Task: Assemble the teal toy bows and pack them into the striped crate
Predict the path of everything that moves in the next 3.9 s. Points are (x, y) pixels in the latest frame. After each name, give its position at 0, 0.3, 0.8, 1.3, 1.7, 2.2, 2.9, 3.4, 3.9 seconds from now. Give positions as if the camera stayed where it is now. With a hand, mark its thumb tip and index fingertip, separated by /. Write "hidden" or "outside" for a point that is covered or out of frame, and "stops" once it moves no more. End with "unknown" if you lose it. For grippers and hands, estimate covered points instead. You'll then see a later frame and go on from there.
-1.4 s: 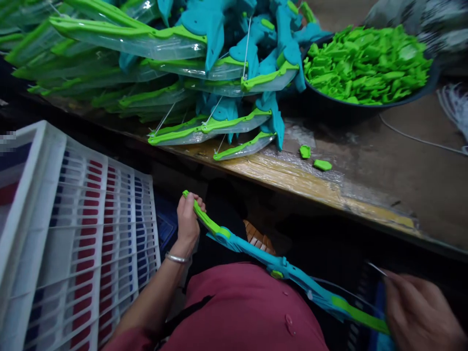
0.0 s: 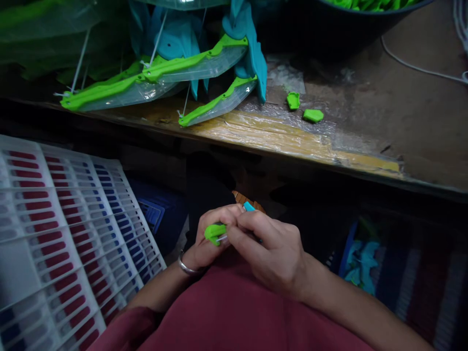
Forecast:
teal and green toy bow: (249, 209) (255, 213) (292, 256) (307, 270) (279, 245) (296, 250) (284, 247) (296, 251) (298, 251)
white string: (223, 238) (217, 245) (332, 256) (351, 261) (369, 265) (389, 277) (385, 275) (391, 279) (399, 275)
left hand: (238, 235)/(232, 239) (237, 236)/(237, 237) (242, 216)/(246, 196) (248, 202)/(255, 197) (254, 202)/(259, 203) (253, 204)/(259, 210) (257, 201)/(258, 206) (257, 203)/(254, 209) (258, 199)/(257, 210)
right hand: (233, 234)/(231, 240) (230, 241)/(225, 243) (240, 215)/(230, 208) unknown

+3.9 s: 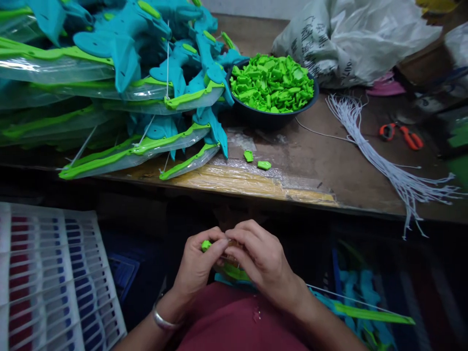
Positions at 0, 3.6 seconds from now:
left hand: (226, 239)/(227, 249) outside

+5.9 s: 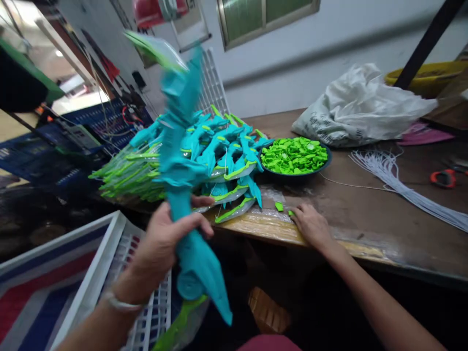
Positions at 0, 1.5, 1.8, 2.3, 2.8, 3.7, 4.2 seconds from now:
teal and green toy bow: (178, 177) (263, 226) (264, 229) (256, 238) (248, 237) (239, 240) (215, 231)
green hexagonal plastic cap: (290, 213) (269, 226) (270, 230) (262, 239) (252, 239) (243, 243) hidden
left hand: (207, 210)/(205, 203) (265, 229)/(268, 230) (265, 234)/(269, 240) (260, 239)/(264, 251) (250, 240)/(255, 254) (238, 237)/(244, 241) (223, 222)/(232, 213)
right hand: (292, 211)/(290, 213) (276, 227)/(277, 229) (275, 229)/(279, 233) (265, 239)/(264, 230) (251, 241)/(251, 225) (253, 236)/(251, 231) (276, 206)/(272, 206)

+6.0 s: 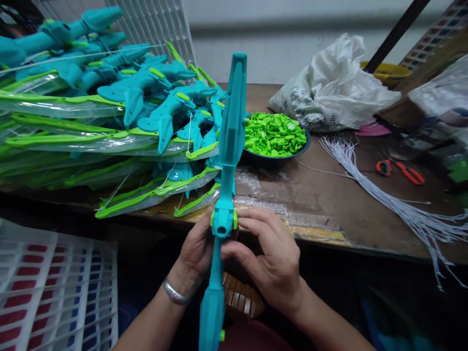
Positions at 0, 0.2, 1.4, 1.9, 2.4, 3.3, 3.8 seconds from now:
teal and green toy bow: (224, 218) (233, 226) (210, 263) (227, 269) (244, 275) outside outside
green hexagonal plastic cap: (213, 220) (223, 226) (212, 270) (229, 274) (246, 278) outside outside
green hexagonal plastic cap: (235, 220) (248, 224) hidden hidden hidden hidden hidden
white string: hidden hidden hidden hidden (433, 261) (305, 283) hidden
left hand: (217, 207)/(224, 216) (219, 212)/(225, 204) (198, 267)/(200, 246) unknown
right hand: (225, 247)/(235, 229) (224, 257)/(249, 248) (270, 146)/(269, 149) (367, 180)/(374, 186) (422, 212)/(416, 211) (301, 283)/(286, 272) unknown

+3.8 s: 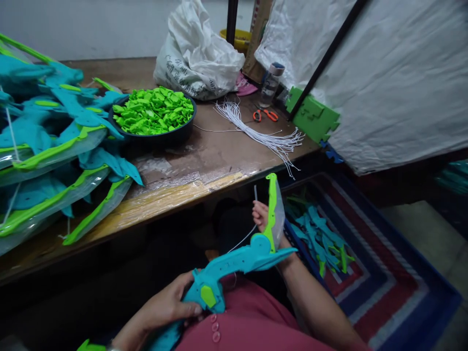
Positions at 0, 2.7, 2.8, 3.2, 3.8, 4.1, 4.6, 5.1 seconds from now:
teal and green toy bow: (207, 292) (205, 270) (206, 271) (136, 300) (127, 303) (126, 297) (83, 350) (186, 287)
green hexagonal plastic cap: (208, 295) (206, 275) (207, 276) hidden hidden hidden hidden hidden
white string: hidden hidden (232, 217) (190, 271) (176, 278) (177, 278) (177, 283) (188, 267)
left hand: (203, 312)/(209, 286) (70, 288)/(74, 286) (62, 295)/(83, 287) (51, 348)/(117, 326) (57, 349)/(104, 338) (57, 348)/(103, 339) (61, 350)/(103, 341) (78, 344)/(108, 296)

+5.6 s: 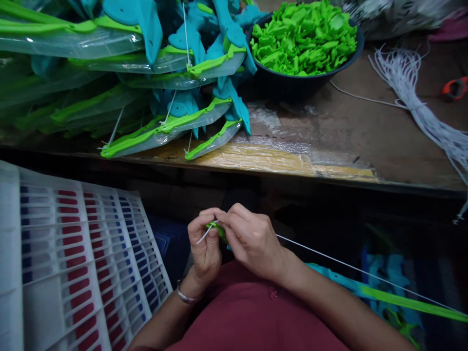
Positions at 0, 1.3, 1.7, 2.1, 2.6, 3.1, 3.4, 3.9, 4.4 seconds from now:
teal and green toy bow: (303, 270) (276, 263) (289, 258) (287, 255) (299, 260) (294, 259) (291, 260) (284, 260) (297, 263)
white string: (325, 256) (336, 254) (358, 256) (363, 258) (382, 274) (371, 272) (363, 272) (371, 273) (380, 279)
left hand: (213, 231)/(211, 219) (232, 209)/(225, 210) (237, 210)/(240, 212) (237, 210)/(241, 215) (240, 216)/(243, 219) (246, 214)/(243, 220) (250, 218)/(247, 224) (253, 220)/(247, 225) (252, 223)/(251, 227)
right hand: (226, 224)/(213, 219) (223, 204)/(221, 202) (236, 213)/(245, 212) (240, 213)/(250, 214) (242, 217)/(252, 219) (245, 217)/(249, 220) (253, 220)/(254, 229) (258, 224)/(256, 235) (257, 220)/(260, 226)

